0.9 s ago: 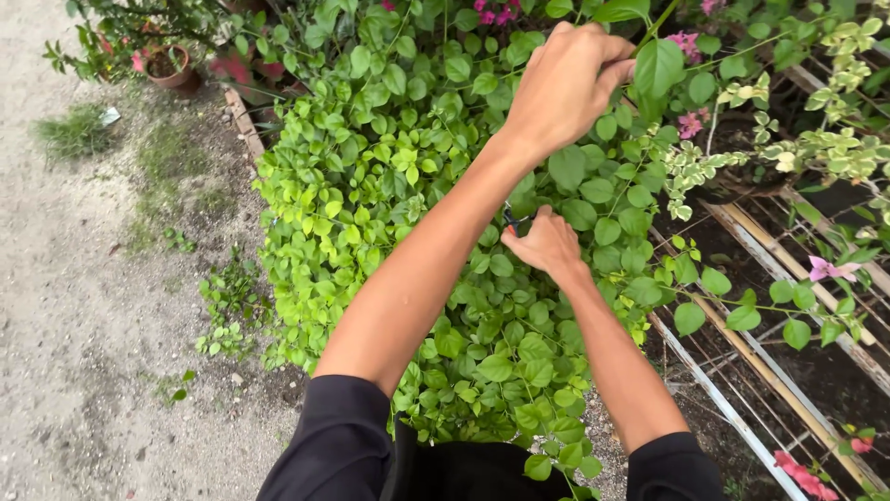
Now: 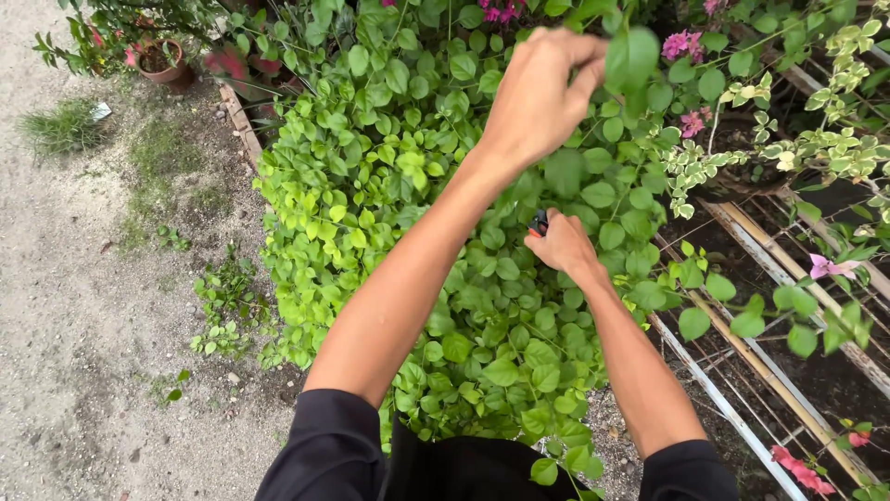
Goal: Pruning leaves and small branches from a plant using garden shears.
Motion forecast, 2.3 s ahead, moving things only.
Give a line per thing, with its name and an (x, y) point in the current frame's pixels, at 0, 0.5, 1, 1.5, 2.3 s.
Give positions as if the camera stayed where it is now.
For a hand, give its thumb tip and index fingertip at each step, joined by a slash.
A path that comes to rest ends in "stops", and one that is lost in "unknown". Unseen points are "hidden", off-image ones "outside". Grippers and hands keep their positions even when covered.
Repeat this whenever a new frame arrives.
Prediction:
garden shears with black and orange handles: (541, 223) (547, 250) (621, 314) (591, 289) (357, 458)
leafy green branch: (620, 63) (419, 177) (270, 472) (251, 477) (131, 335)
left hand: (605, 69)/(609, 54) (425, 164)/(442, 137) (264, 448)/(270, 447) (190, 496)/(183, 500) (315, 445)/(329, 423)
right hand: (523, 241)/(545, 229) (543, 275)/(558, 266) (598, 338)/(594, 306) (576, 313)/(574, 297) (351, 493)/(354, 444)

